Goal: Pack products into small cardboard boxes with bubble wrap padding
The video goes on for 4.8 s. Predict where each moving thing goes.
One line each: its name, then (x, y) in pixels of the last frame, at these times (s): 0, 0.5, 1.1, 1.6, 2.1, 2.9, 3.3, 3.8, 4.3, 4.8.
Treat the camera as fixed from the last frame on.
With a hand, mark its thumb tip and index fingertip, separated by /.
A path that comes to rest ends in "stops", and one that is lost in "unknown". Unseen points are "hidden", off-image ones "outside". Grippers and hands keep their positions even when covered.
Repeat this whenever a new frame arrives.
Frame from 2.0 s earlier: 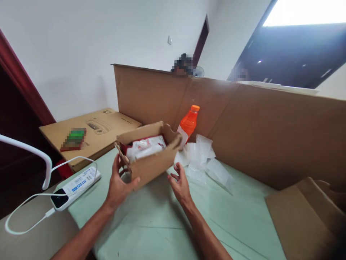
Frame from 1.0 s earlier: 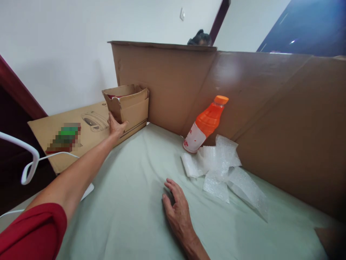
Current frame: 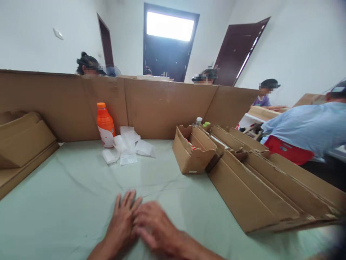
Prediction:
small cardboard box with red and beige packets: (193, 149) (190, 150) (167, 198) (146, 186) (121, 174) (120, 175) (117, 173) stops
bubble wrap strip: (145, 149) (145, 149) (145, 149) (145, 149) (145, 149) (164, 153) (178, 199) (164, 227) (163, 216) (158, 212)
left hand: (140, 218)/(142, 200) (167, 252)/(171, 233) (127, 237)/(116, 204) (124, 211)/(116, 192) (104, 196)/(97, 188) (104, 194)/(97, 188) (123, 239)/(106, 212) (167, 249)/(164, 217) (154, 256)/(153, 230) (148, 241)/(139, 219)
right hand: (137, 227)/(132, 225) (187, 151)/(187, 153) (217, 198)/(208, 185) unknown

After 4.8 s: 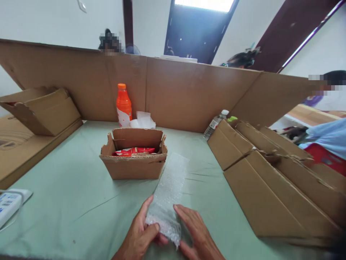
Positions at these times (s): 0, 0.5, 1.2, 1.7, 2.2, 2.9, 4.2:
bubble wrap strip: (169, 196) (172, 174) (174, 193) (174, 206) (171, 213) (157, 220) (130, 158)
left hand: (159, 218)/(150, 198) (156, 216)/(169, 199) (158, 212)/(167, 209) (156, 222)/(167, 211) (154, 225)/(162, 208) (149, 222)/(145, 196) (105, 172)/(103, 153)
right hand: (184, 233)/(175, 207) (183, 188)/(182, 181) (184, 228)/(180, 218) (181, 232)/(175, 221) (177, 231)/(172, 222) (167, 227)/(164, 214) (142, 154)/(139, 157)

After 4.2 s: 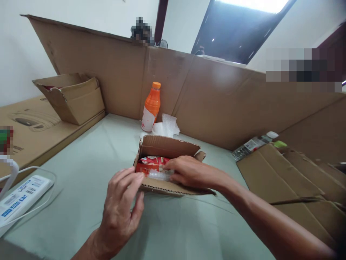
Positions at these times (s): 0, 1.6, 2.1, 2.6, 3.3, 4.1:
small cardboard box with red and beige packets: (169, 168) (123, 143) hidden hidden (69, 122) (69, 122)
small cardboard box with red snack packets: (308, 227) (308, 227) (308, 227) (308, 227) (308, 227) outside
bubble wrap strip: (161, 175) (126, 143) hidden hidden hidden hidden
left hand: (136, 191)/(143, 173) (102, 174)/(74, 152) unknown
right hand: (175, 172)/(170, 175) (140, 159)/(145, 145) (129, 168)/(128, 159) (127, 169)/(124, 166) (141, 234)/(138, 218) outside

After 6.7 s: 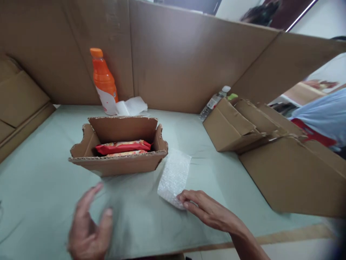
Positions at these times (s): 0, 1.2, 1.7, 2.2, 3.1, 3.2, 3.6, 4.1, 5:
small cardboard box with red snack packets: (122, 148) (122, 148) (122, 148) (122, 148) (122, 148) (126, 146) (129, 144) (133, 147) (66, 133)
bubble wrap strip: (174, 178) (171, 193) (167, 204) (163, 195) (195, 165) (174, 137) (121, 138) (128, 136) (56, 128)
left hand: (113, 204)/(97, 182) (157, 207)/(163, 187) (157, 215)/(167, 196) (154, 203)/(145, 181) (98, 173)/(79, 152) (92, 161)/(77, 136) (92, 162)/(80, 141) (80, 180)/(68, 164) (71, 174)/(48, 161)
right hand: (185, 202)/(180, 206) (182, 211)/(176, 206) (175, 216)/(168, 210) (172, 204)/(166, 198) (204, 173)/(201, 167) (188, 144)/(187, 140) (128, 137)/(130, 143) (175, 145)/(176, 140) (93, 136)/(98, 117)

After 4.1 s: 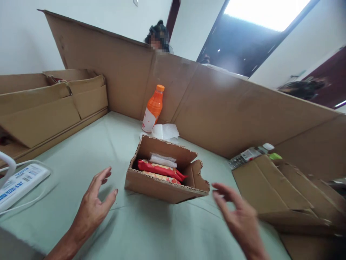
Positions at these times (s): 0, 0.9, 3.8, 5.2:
small cardboard box with red snack packets: (165, 172) (119, 138) (105, 108) (105, 108)
small cardboard box with white carton: (268, 188) (268, 188) (188, 235) (163, 178)
bubble wrap strip: (163, 160) (111, 131) hidden (105, 97)
left hand: (116, 185)/(112, 166) (107, 175)/(97, 157) (154, 218)/(144, 188) (134, 189)/(122, 174)
right hand: (214, 190)/(213, 183) (133, 147)/(141, 132) outside/(299, 255) (177, 146)/(175, 146)

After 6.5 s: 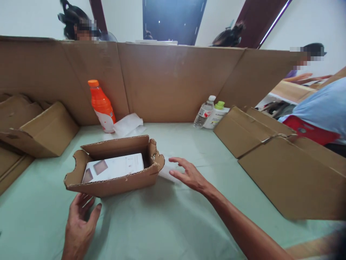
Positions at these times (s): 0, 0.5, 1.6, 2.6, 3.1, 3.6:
small cardboard box with white carton: (115, 169) (113, 168) (117, 152) stops
bubble wrap strip: (168, 174) (166, 167) (154, 209) (159, 204) (157, 210) (155, 219)
left hand: (100, 201)/(85, 190) (107, 196)/(96, 190) (108, 223)/(107, 208) (142, 223)/(148, 205) (143, 232)/(146, 210) (142, 245)/(150, 224)
right hand: (169, 170)/(167, 161) (160, 183)/(158, 169) outside/(159, 243) (178, 242)/(174, 230) (176, 237)/(172, 233) (169, 239)/(162, 230)

